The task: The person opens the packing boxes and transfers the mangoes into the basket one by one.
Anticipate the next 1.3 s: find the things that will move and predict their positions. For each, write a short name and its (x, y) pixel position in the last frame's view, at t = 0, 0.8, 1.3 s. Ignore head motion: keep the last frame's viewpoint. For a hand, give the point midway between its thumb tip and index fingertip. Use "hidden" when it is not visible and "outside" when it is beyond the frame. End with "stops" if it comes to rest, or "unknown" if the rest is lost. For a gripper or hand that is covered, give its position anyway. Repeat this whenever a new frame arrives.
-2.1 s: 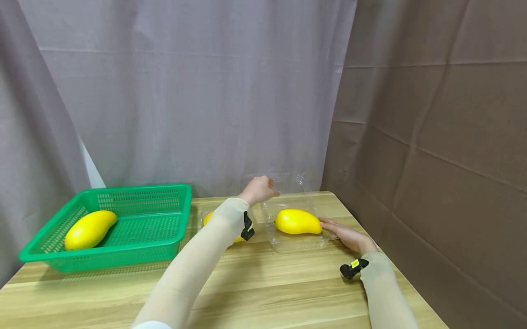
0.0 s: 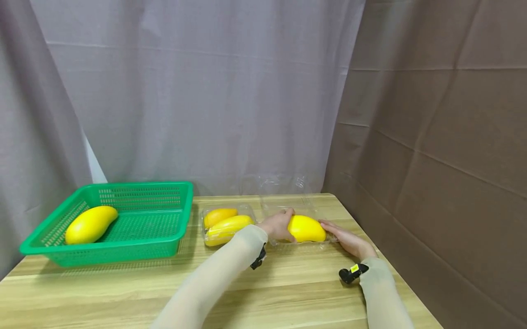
large yellow mango: (303, 228) (299, 211) (293, 187)
left hand: (304, 227) (299, 209) (293, 187)

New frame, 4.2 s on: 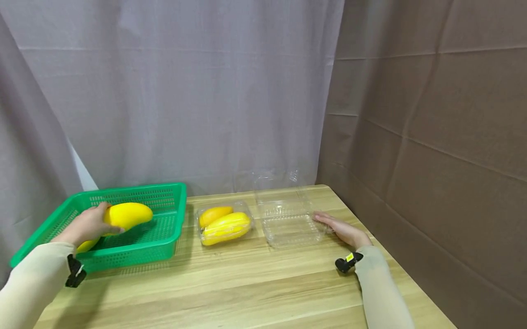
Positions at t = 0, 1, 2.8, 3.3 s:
large yellow mango: (128, 216) (122, 220) (121, 227) (118, 227)
left hand: (127, 217) (123, 224) (125, 230) (128, 193)

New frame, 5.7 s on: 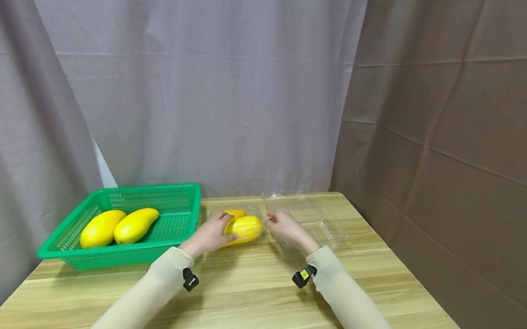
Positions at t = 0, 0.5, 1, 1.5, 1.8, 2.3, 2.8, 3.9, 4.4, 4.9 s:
left hand: (245, 225) (244, 230) (242, 234) (243, 233) (242, 233) (242, 234) (242, 233) (241, 233) (241, 233) (237, 238)
right hand: (273, 216) (274, 222) (275, 231) (274, 233) (274, 232) (274, 236) (271, 241) (270, 243) stops

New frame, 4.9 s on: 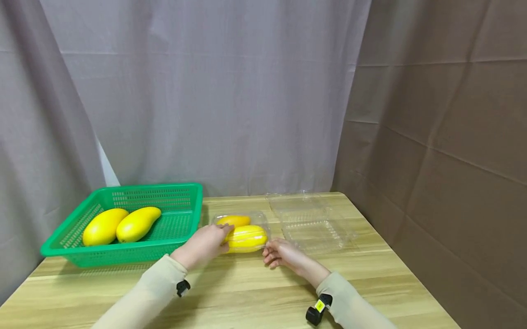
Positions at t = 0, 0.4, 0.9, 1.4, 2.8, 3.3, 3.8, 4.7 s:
clear plastic clamshell box: (241, 233) (241, 232) (240, 229) (242, 228) (248, 224) stops
left hand: (239, 237) (237, 221) (234, 193) (229, 180) (237, 209) (237, 212) (238, 208) (264, 221)
right hand: (274, 246) (276, 246) (276, 246) (277, 245) (284, 242) stops

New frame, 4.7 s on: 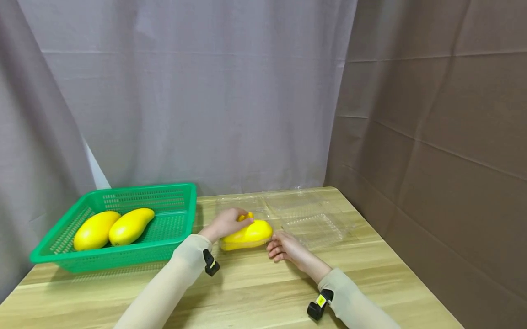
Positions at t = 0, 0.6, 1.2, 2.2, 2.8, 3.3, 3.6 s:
large yellow mango: (248, 235) (249, 234) (248, 234) (248, 234) (245, 214) (238, 193) (227, 181)
left hand: (260, 218) (268, 229) (268, 229) (266, 227) (261, 204) (249, 185) (238, 173)

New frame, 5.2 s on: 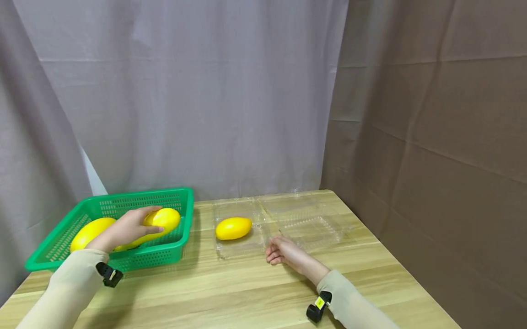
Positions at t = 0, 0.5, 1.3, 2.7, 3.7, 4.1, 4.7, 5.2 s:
large yellow mango: (156, 225) (153, 237) stops
small orange-yellow mango: (233, 228) (233, 228) (233, 228) (233, 228) (234, 228) (240, 231) (246, 235) (244, 219)
left hand: (174, 217) (173, 235) (171, 231) (218, 196) (247, 224) (251, 231) (255, 236) (255, 221)

